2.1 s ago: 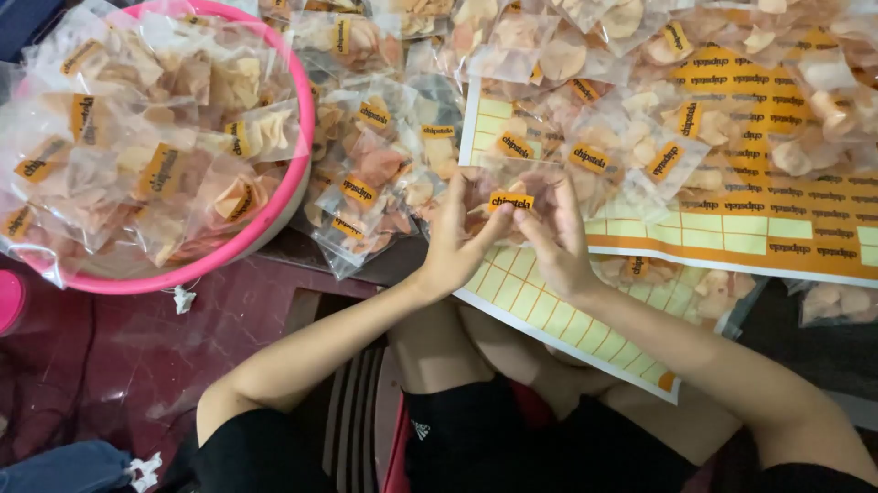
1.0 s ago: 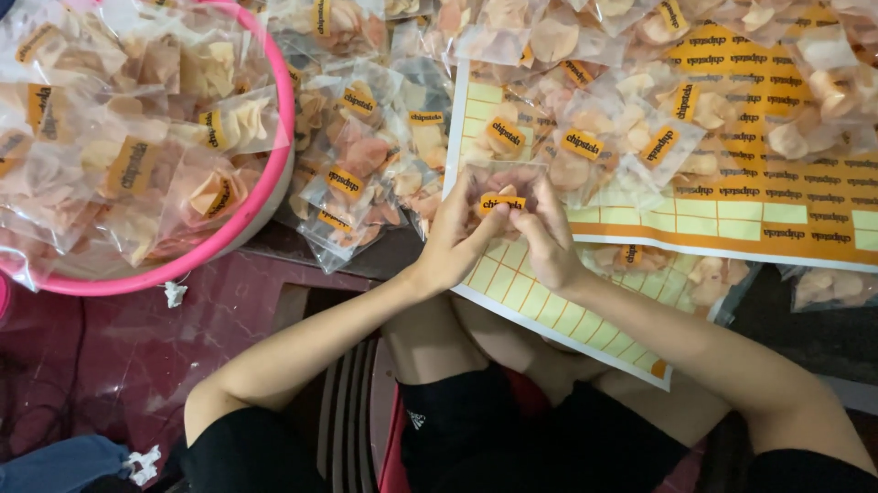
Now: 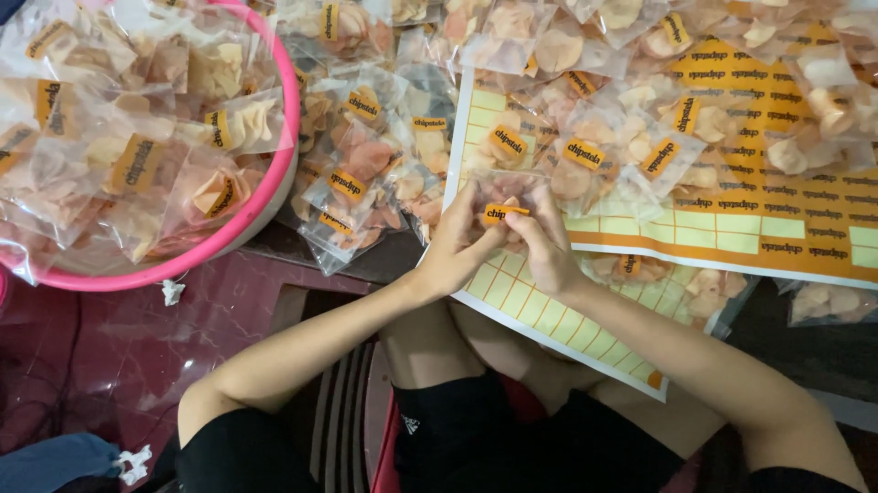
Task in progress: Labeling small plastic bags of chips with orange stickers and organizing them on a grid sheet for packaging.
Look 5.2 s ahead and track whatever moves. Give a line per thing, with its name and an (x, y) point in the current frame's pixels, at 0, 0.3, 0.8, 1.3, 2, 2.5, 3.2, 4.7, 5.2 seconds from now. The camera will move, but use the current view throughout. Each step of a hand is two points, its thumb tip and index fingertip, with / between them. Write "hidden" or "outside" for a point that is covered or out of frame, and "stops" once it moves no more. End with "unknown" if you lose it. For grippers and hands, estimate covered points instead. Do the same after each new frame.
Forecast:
left hand: (512, 227)/(515, 203) (500, 207)/(508, 197) (500, 206)/(496, 201) (470, 191)/(494, 184) (494, 223)/(494, 206) (485, 204)/(494, 201) (506, 223)/(506, 201) (487, 219)/(497, 206) (499, 215)/(503, 206)
right hand: (510, 210)/(504, 189) (516, 193)/(513, 176) (505, 195)/(504, 193) (496, 214)/(500, 189) (518, 205)/(499, 189) (513, 216)/(501, 197) (522, 211)/(500, 191) (528, 204)/(507, 191) (520, 231)/(504, 198)

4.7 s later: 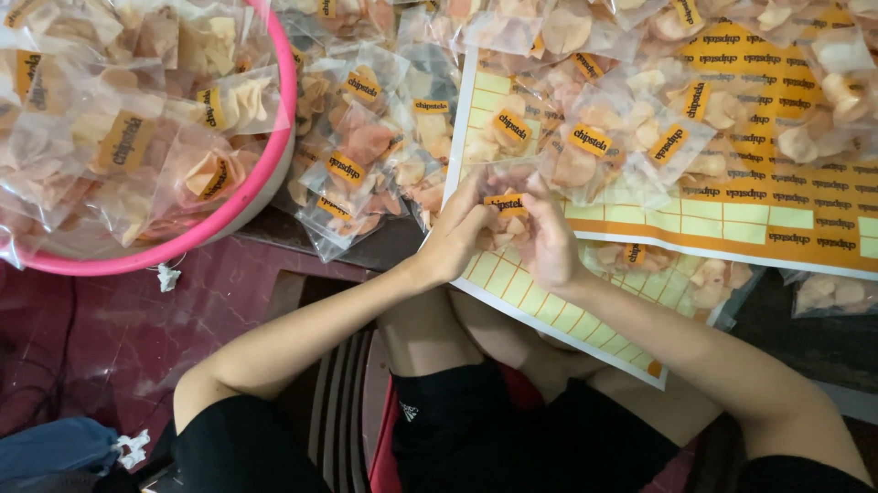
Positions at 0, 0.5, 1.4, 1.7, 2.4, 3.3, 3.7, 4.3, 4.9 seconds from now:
left hand: (489, 206)/(500, 193) (503, 202)/(506, 193) (479, 180)/(504, 183) (507, 210)/(509, 197) (491, 191)/(498, 195) (505, 212)/(513, 193) (505, 210)/(508, 195) (494, 205)/(503, 194) (495, 196)/(507, 197)
right hand: (532, 191)/(511, 178) (523, 219)/(507, 186) (511, 211)/(501, 181) (527, 209)/(512, 183) (522, 200)/(502, 178) (537, 185)/(510, 181) (527, 205)/(511, 187) (518, 219)/(507, 185) (510, 206)/(506, 183)

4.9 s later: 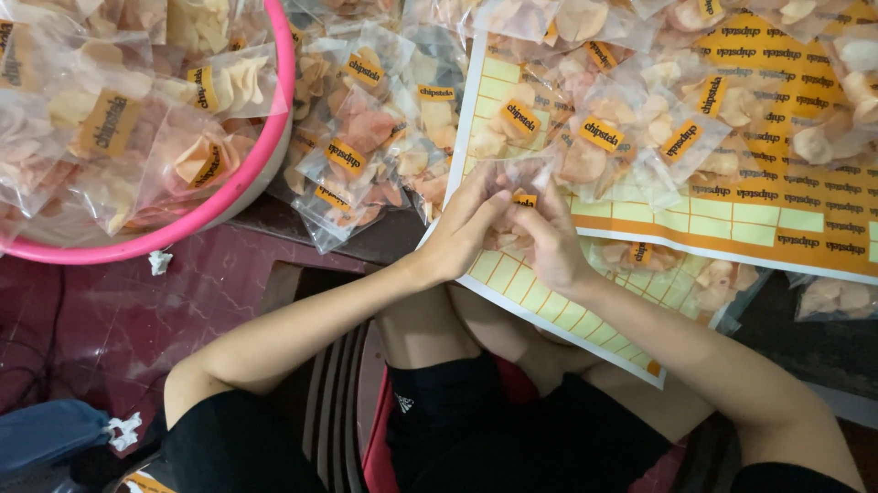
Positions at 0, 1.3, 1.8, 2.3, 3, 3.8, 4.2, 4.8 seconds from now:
left hand: (502, 189)/(514, 191) (500, 212)/(513, 201) (505, 199)/(520, 184) (509, 189)/(518, 187) (509, 191)/(518, 193) (495, 195)/(511, 186) (496, 182)/(521, 186) (498, 205)/(511, 193)
right hand: (516, 200)/(512, 175) (531, 201)/(518, 176) (529, 201)/(517, 182) (526, 195)/(513, 180) (529, 191)/(511, 178) (523, 214)/(511, 178) (521, 212)/(512, 178) (535, 194)/(515, 181)

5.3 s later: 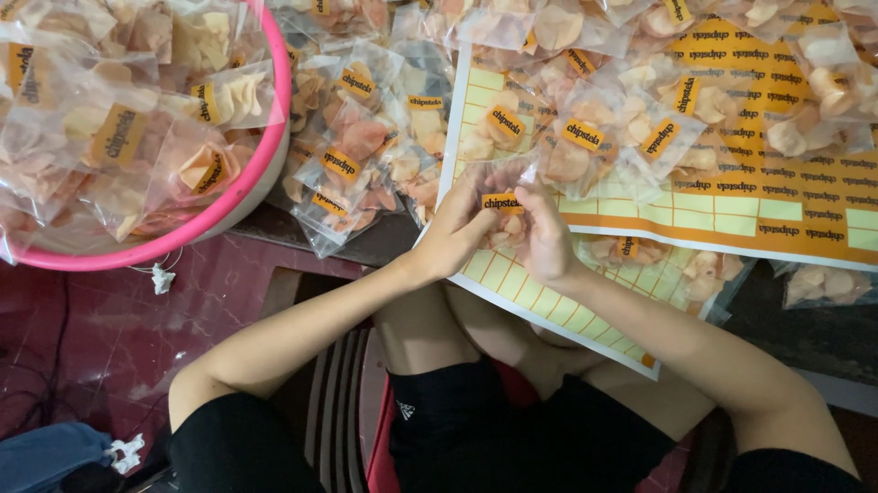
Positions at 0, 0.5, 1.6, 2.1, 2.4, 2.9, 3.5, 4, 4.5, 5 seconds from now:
small clear chip bag with orange sticker: (503, 204) (505, 206) (632, 372) outside outside outside outside outside outside outside
left hand: (497, 213)/(504, 191) (484, 187)/(506, 188) (630, 353)/(611, 354) outside outside outside outside outside outside outside
right hand: (522, 190)/(502, 179) (521, 195)/(503, 178) (651, 357)/(633, 318) outside/(722, 461) outside outside outside outside outside outside

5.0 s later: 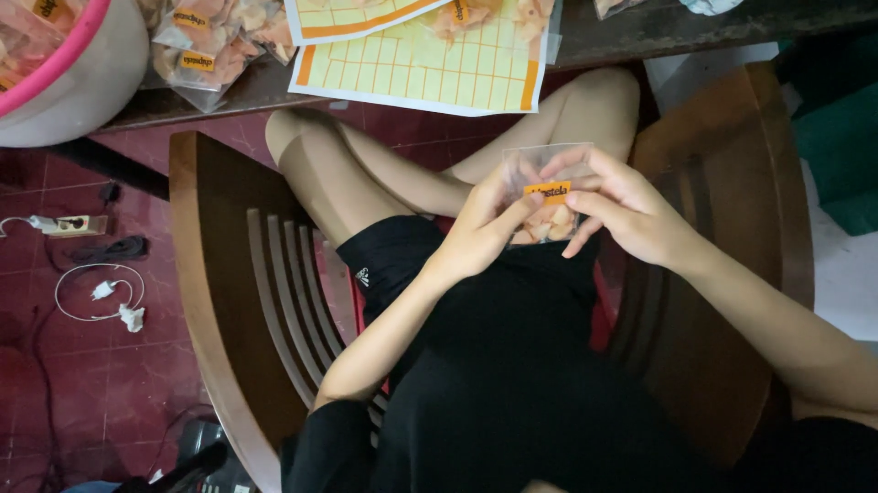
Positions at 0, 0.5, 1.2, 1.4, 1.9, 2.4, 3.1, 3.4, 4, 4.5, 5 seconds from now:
left hand: (541, 191)/(544, 190) (535, 199)/(551, 188) (537, 197)/(564, 177) (553, 203)/(551, 191) (546, 203)/(554, 185) (550, 206)/(558, 181) (538, 200)/(559, 184) (546, 207)/(558, 188) (551, 193)/(557, 182) (552, 200)/(556, 194) (559, 207)/(563, 192)
right hand: (566, 194)/(538, 162) (563, 204)/(538, 168) (561, 203)/(536, 164) (560, 208)/(543, 157) (561, 202)/(538, 162) (559, 206)/(535, 165) (557, 202)/(531, 171) (557, 202)/(534, 169) (558, 199)/(531, 180) (557, 199)/(533, 182) (554, 197)/(529, 189)

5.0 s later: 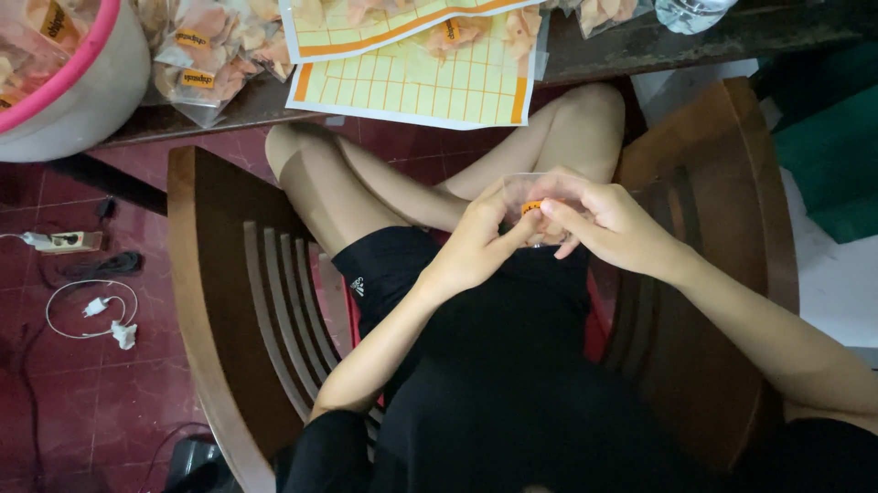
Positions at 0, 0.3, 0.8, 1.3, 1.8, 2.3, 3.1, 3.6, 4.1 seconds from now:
left hand: (547, 216)/(551, 201) (552, 224)/(552, 203) (544, 211)/(538, 209) (555, 233)/(542, 217) (545, 213)/(540, 210) (544, 217)/(541, 206) (526, 213)/(544, 200) stops
right hand: (543, 206)/(519, 199) (546, 208)/(520, 198) (539, 227)/(516, 202) (548, 211)/(519, 205) (541, 227)/(516, 195) (541, 223)/(515, 193) (545, 225)/(516, 204) stops

